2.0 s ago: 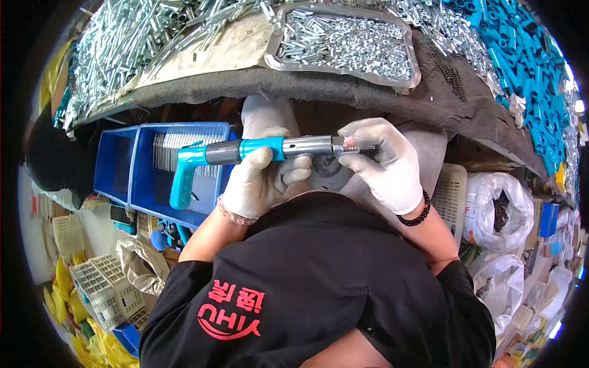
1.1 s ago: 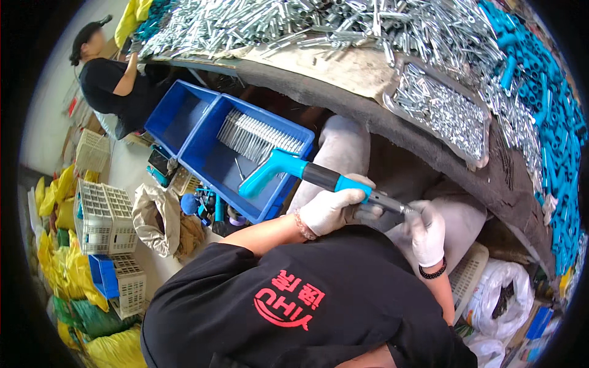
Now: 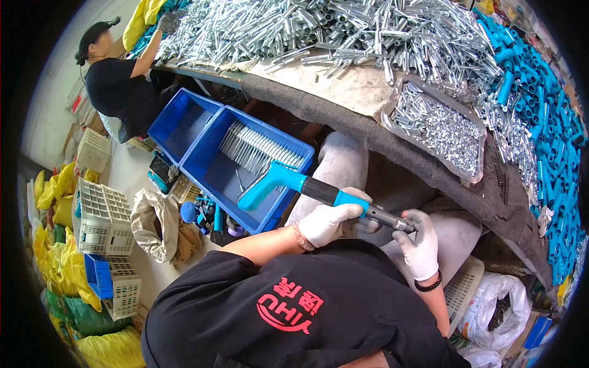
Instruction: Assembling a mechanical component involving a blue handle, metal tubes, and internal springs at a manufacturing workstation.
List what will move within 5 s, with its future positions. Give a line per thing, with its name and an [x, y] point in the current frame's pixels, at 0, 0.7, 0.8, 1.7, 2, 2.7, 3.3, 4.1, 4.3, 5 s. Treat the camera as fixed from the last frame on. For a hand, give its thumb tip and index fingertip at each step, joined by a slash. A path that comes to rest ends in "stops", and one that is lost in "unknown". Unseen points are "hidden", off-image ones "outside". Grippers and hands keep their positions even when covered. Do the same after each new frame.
assembled tool with blue pistol handle: [331, 195] [334, 193] [334, 196] [411, 215] [397, 206] [403, 207] hidden hidden hidden [404, 231]
left hand: [360, 209]/[367, 201] [363, 211]/[370, 203] [367, 215]/[374, 207] [403, 166]/[401, 154] [399, 172]/[395, 163] [404, 169]/[405, 159] [382, 221]/[380, 221] [379, 216]/[382, 214] [377, 214]/[377, 213] [371, 228]/[393, 215]
right hand: [399, 227]/[400, 226] [385, 238]/[404, 223] [394, 231]/[404, 228] [424, 217]/[426, 223] [402, 212]/[408, 214] [410, 210]/[414, 216] [393, 222]/[394, 224] [389, 218]/[391, 221] [391, 216]/[393, 220] [414, 246]/[417, 245]

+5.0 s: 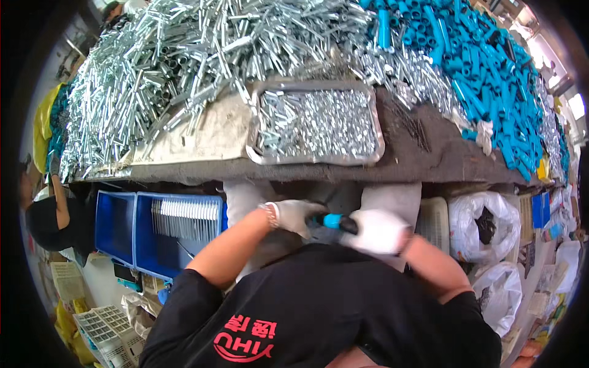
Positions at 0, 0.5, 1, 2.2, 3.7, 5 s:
assembled tool with blue pistol handle: [339, 223] [441, 241] [402, 285] hidden hidden hidden
slotted silver metal tube: hidden hidden hidden hidden [378, 106] [288, 225]
left hand: [309, 233]/[324, 209] [409, 264]/[409, 222] [353, 221]/[346, 199] [220, 220]/[223, 205] [154, 77]/[137, 77] [267, 232]/[272, 228]
right hand: [351, 236]/[357, 230] [457, 262]/[471, 251] [404, 287]/[404, 291] [343, 30]/[346, 31] [394, 146]/[394, 131] [347, 114]/[351, 98]

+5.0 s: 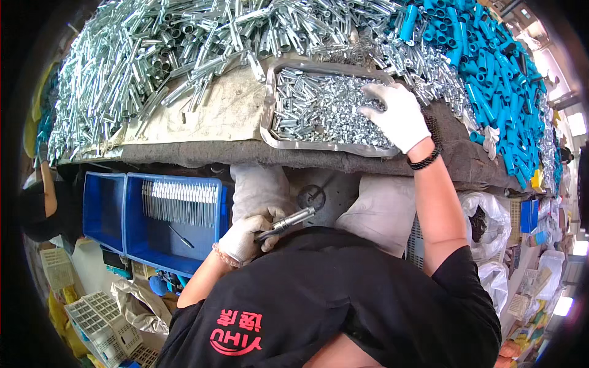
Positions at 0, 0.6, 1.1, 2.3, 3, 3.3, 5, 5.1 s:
slotted silver metal tube: [294, 218] [294, 217] [139, 207] [274, 181] [310, 210] [317, 211] [300, 203] [301, 207]
plain steel barrel tube: [269, 234] hidden hidden [256, 209] hidden hidden [271, 234] [270, 235]
thin metal pin rod: hidden hidden hidden [298, 202] [342, 196] [336, 202] hidden hidden
blue plastic sleeve housing: hidden hidden hidden hidden hidden hidden [464, 84] [403, 176]
left hand: [273, 226]/[277, 221] [290, 227]/[285, 205] [151, 210]/[150, 206] [268, 212]/[270, 193] [298, 223]/[297, 208] [301, 224]/[297, 213] [276, 215]/[279, 214] [277, 214]/[279, 215]
right hand: [365, 106]/[370, 89] [297, 224]/[286, 201] [298, 205]/[285, 185] [311, 203]/[313, 195] [334, 201]/[337, 196] [341, 196]/[337, 198] [466, 111]/[466, 95] [423, 168]/[421, 144]

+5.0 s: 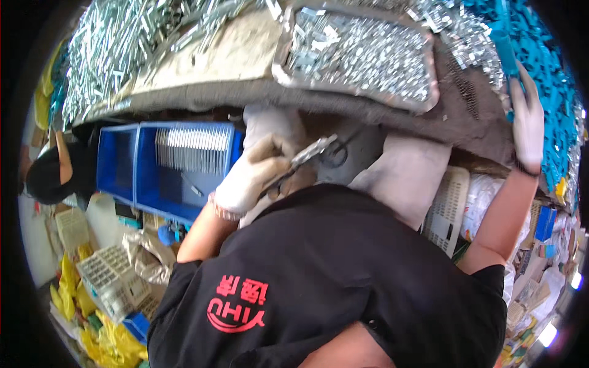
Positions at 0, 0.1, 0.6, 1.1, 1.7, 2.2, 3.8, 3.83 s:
slotted silver metal tube: [313, 150] [313, 155] [314, 170] hidden hidden hidden hidden hidden
plain steel barrel tube: [276, 181] [276, 183] [275, 192] [292, 185] [300, 186] stops
blue plastic sleeve housing: [505, 53] [432, 136] [367, 152] [341, 171] [340, 170] [340, 171] stops
left hand: [284, 160]/[288, 160] [286, 160]/[288, 161] [293, 172]/[293, 169] [303, 159]/[311, 163] [310, 163]/[319, 157] [311, 165]/[320, 159] [313, 167]/[306, 177] [313, 168]/[305, 178]
right hand: [506, 82]/[506, 66] [456, 129]/[456, 103] [382, 142]/[380, 136] [351, 167]/[356, 157] [354, 164]/[355, 159] [351, 165]/[353, 158] [355, 168]/[355, 163] [355, 168]/[356, 163]

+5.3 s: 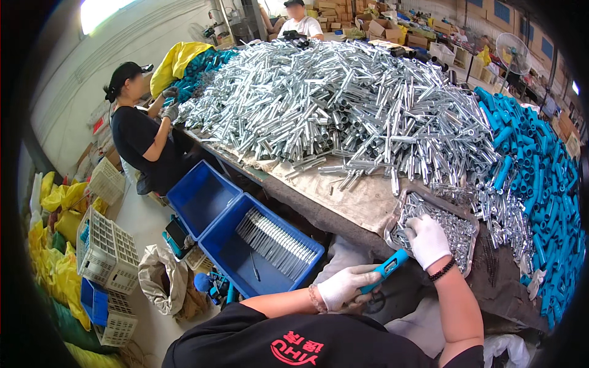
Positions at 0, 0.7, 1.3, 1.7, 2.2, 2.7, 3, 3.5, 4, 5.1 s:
plain steel barrel tube: hidden hidden [356, 305] hidden hidden hidden hidden hidden [372, 293] hidden
blue plastic sleeve housing: [384, 270] [388, 274] [387, 280] [381, 289] [378, 297] [377, 299] [381, 296] [373, 301] [396, 252] [413, 258]
left hand: [380, 273]/[385, 282] [381, 276]/[389, 279] [384, 279]/[387, 288] [378, 284]/[383, 288] [385, 294]/[390, 289] unknown
right hand: [409, 233]/[411, 226] [440, 249]/[439, 247] [407, 274]/[410, 269] [396, 287]/[400, 282] [384, 302]/[392, 297] [382, 301]/[389, 292] [380, 306]/[384, 297] [391, 309]/[395, 290] [443, 248]/[445, 239] [412, 273]/[421, 261]

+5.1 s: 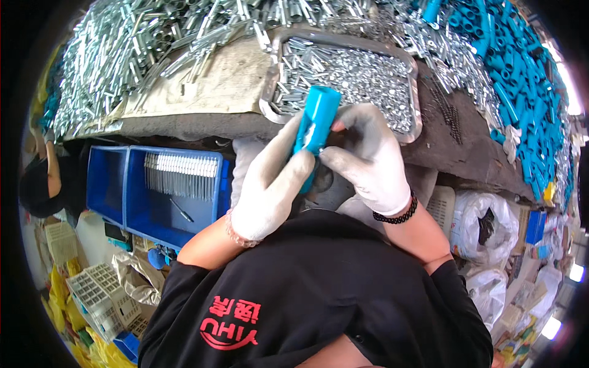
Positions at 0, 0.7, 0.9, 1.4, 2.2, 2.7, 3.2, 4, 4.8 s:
plain steel barrel tube: hidden [279, 205] [283, 201] [286, 218] [256, 148] [226, 114] [211, 116] [271, 213] hidden
blue plastic sleeve housing: [314, 133] [286, 135] [294, 127] [304, 141] [226, 77] [219, 62] [213, 67] [301, 152] [359, 177]
black grip sleeve: hidden hidden hidden hidden hidden hidden hidden [380, 103] [413, 155]
left hand: [309, 152]/[309, 112] [267, 121]/[298, 131] [269, 112]/[313, 116] [276, 122]/[322, 143] [205, 74]/[240, 69] [196, 61]/[224, 63] [198, 63]/[230, 67] [286, 156]/[310, 151] [361, 188]/[355, 180]
right hand: [322, 157]/[331, 133] [389, 101]/[390, 96] [382, 109]/[380, 104] [315, 156]/[325, 147] [244, 170]/[261, 171] outside outside [406, 121]/[403, 69] [413, 161]/[426, 127]

